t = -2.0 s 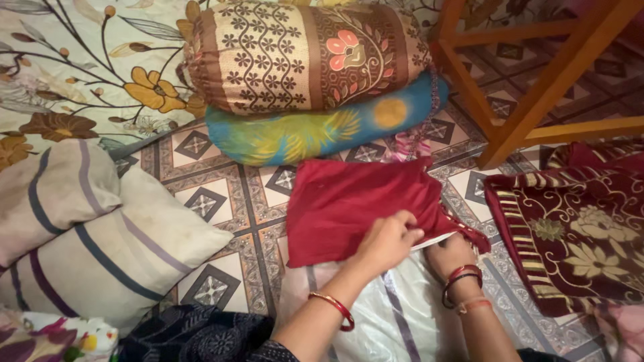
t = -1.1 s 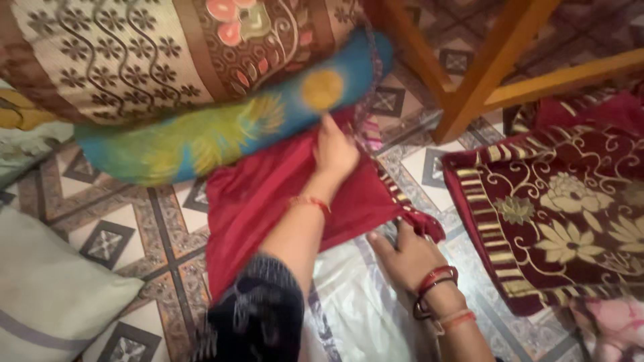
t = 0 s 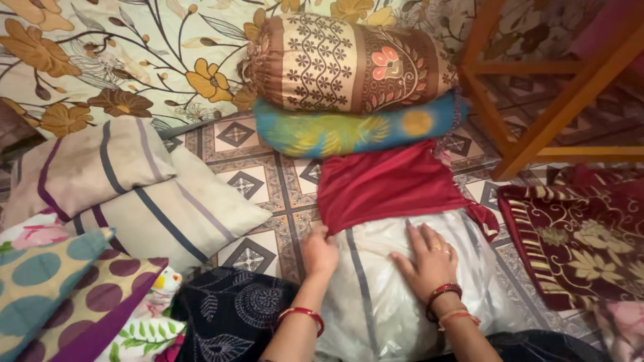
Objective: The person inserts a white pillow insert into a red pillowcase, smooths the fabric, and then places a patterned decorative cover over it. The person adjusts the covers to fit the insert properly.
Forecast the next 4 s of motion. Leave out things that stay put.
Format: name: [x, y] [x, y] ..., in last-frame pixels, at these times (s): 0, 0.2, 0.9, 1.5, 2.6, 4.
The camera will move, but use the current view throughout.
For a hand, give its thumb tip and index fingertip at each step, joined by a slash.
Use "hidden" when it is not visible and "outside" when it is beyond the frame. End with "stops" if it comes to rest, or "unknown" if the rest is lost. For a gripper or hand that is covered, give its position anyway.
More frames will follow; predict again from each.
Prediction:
red pillowcase: [390, 188] [390, 188] [394, 188] [391, 185] [371, 190] [366, 210]
white striped pillow insert in plastic: [408, 277] [402, 278] [408, 273] [424, 263] [426, 266] [438, 291]
left hand: [328, 237]/[326, 229] [328, 249]/[332, 239] [341, 242]/[343, 240] [366, 248]/[357, 241] [360, 277]/[360, 272] [443, 224]/[445, 224]
right hand: [392, 255]/[409, 226] [399, 253]/[411, 229] [328, 282]/[342, 243] [372, 255]/[370, 230] [362, 255]/[372, 226] [455, 234]/[468, 219]

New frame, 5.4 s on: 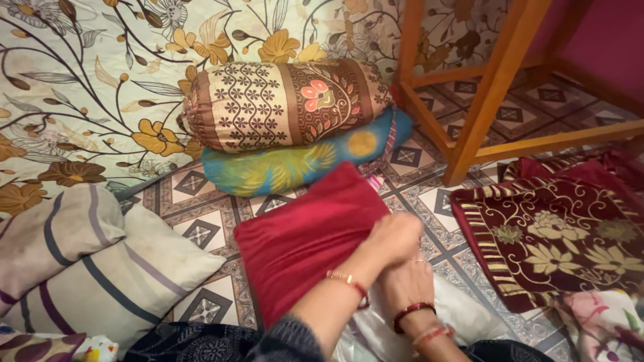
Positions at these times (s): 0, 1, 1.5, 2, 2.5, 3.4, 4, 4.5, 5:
red pillowcase: [312, 239] [333, 236] [322, 241] [324, 234] [335, 224] [339, 221] [338, 218] [329, 223] [335, 233]
white striped pillow insert in plastic: [402, 307] [381, 310] [375, 310] [381, 302] [368, 300] [362, 299] [369, 283] [374, 284] [372, 296]
left hand: [410, 242]/[408, 236] [362, 268]/[363, 264] [353, 274]/[356, 270] [317, 289]/[302, 263] [297, 283]/[285, 264] [300, 287]/[305, 294] [306, 298]/[309, 273] [298, 307]/[301, 299] [352, 271]/[349, 259]
right hand: [388, 268]/[391, 266] [402, 269]/[415, 275] [374, 283]/[383, 278] [338, 274]/[354, 262] [306, 304]/[318, 274] [323, 306]/[323, 297] [306, 286]/[314, 272] [303, 301]/[308, 280] [373, 279]/[381, 252]

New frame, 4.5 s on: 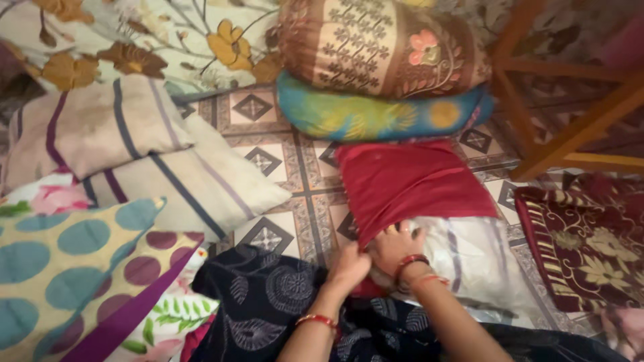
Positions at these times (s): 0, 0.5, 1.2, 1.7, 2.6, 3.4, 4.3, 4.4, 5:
red pillowcase: [411, 185] [428, 195] [426, 197] [421, 198] [414, 168] [430, 203] [452, 215] [448, 209] [442, 204]
white striped pillow insert in plastic: [453, 253] [441, 263] [436, 271] [432, 271] [466, 273] [466, 290] [457, 284] [459, 280] [463, 269]
left hand: [362, 255]/[360, 248] [436, 236]/[435, 224] [453, 238]/[455, 233] [444, 241]/[447, 238] [476, 185]/[469, 160] [537, 245]/[537, 238] [464, 255]/[465, 251] [471, 257]/[471, 255] [419, 243]/[420, 235]
right hand: [374, 251]/[378, 233] [447, 248]/[460, 226] [474, 242]/[489, 239] [479, 251]/[496, 264] [447, 260]/[462, 199] [472, 234]/[477, 219] [446, 268]/[462, 264] [441, 255]/[455, 248] [405, 286]/[427, 245]

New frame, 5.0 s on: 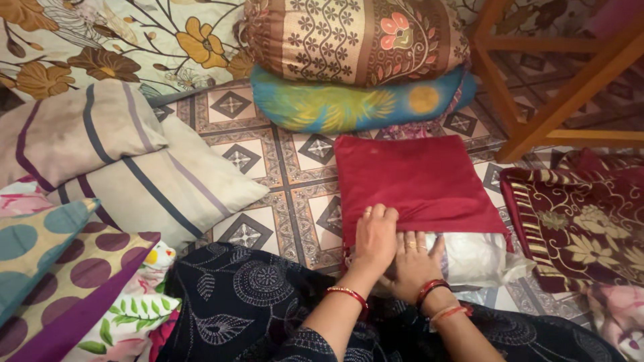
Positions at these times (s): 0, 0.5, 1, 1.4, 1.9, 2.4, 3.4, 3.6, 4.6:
white striped pillow insert in plastic: [438, 251] [432, 245] [428, 245] [428, 241] [434, 235] [431, 230] [432, 237] [422, 236] [407, 225]
left hand: [391, 229]/[392, 220] [363, 236]/[359, 225] [351, 231]/[349, 222] [349, 238]/[350, 240] [365, 249]/[361, 248] [373, 265]/[370, 261] [360, 240]/[361, 243] [356, 229]/[354, 228] [386, 252]/[382, 253]
right hand: [381, 273]/[402, 231] [376, 269]/[390, 227] [379, 257]/[372, 229] [384, 247]/[382, 228] [399, 238]/[397, 210] [389, 241]/[383, 215] [365, 238]/[365, 233] [370, 248]/[363, 230] [442, 243]/[442, 219]

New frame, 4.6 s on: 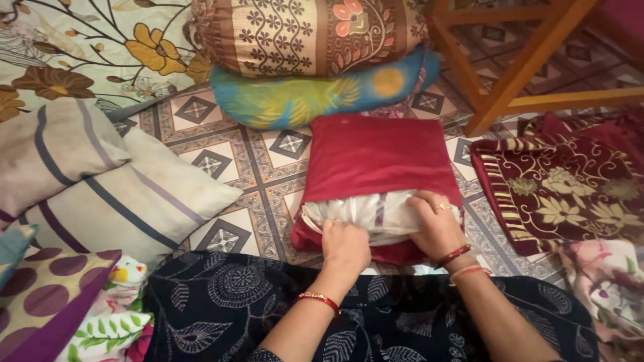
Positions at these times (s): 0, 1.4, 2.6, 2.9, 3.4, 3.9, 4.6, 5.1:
white striped pillow insert in plastic: [377, 211] [371, 207] [375, 213] [369, 219] [368, 215] [362, 210] [359, 210] [363, 206]
left hand: [361, 240]/[358, 241] [403, 224]/[399, 225] [438, 266]/[435, 262] [439, 273]/[430, 258] [424, 267]/[421, 266] [432, 224]/[427, 220] [423, 210]/[419, 209] [395, 218]/[389, 214]
right hand: [412, 224]/[409, 201] [409, 239]/[420, 239] [444, 223]/[445, 218] [435, 227]/[442, 229] [435, 224]/[439, 228] [438, 213]/[445, 230] [443, 210]/[451, 204] [438, 203]/[443, 202]

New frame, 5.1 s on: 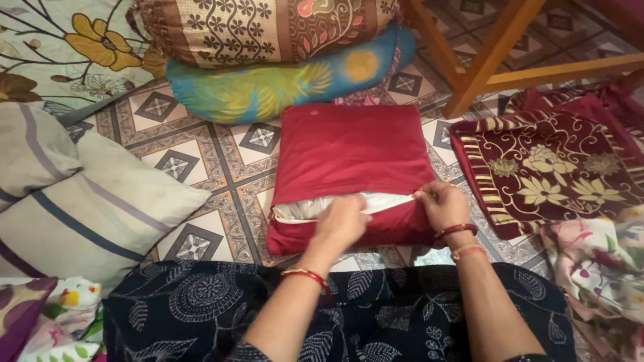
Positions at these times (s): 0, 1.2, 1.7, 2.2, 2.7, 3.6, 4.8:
red pillowcase: [354, 175] [353, 177] [347, 182] [350, 189] [345, 190] stops
white striped pillow insert in plastic: [337, 203] [366, 193] [379, 197] [394, 203] [394, 204] [355, 217] [370, 215]
left hand: [369, 215]/[364, 210] [351, 184]/[351, 188] [362, 194]/[357, 199] [323, 219]/[322, 212] [295, 239]/[287, 227] [295, 220]/[295, 222] [297, 248]/[293, 237]
right hand: [415, 195]/[421, 193] [374, 188]/[385, 192] [382, 201]/[385, 195] [345, 220]/[349, 212] [338, 219]/[343, 210] [293, 255]/[287, 242] [294, 238]/[303, 235]

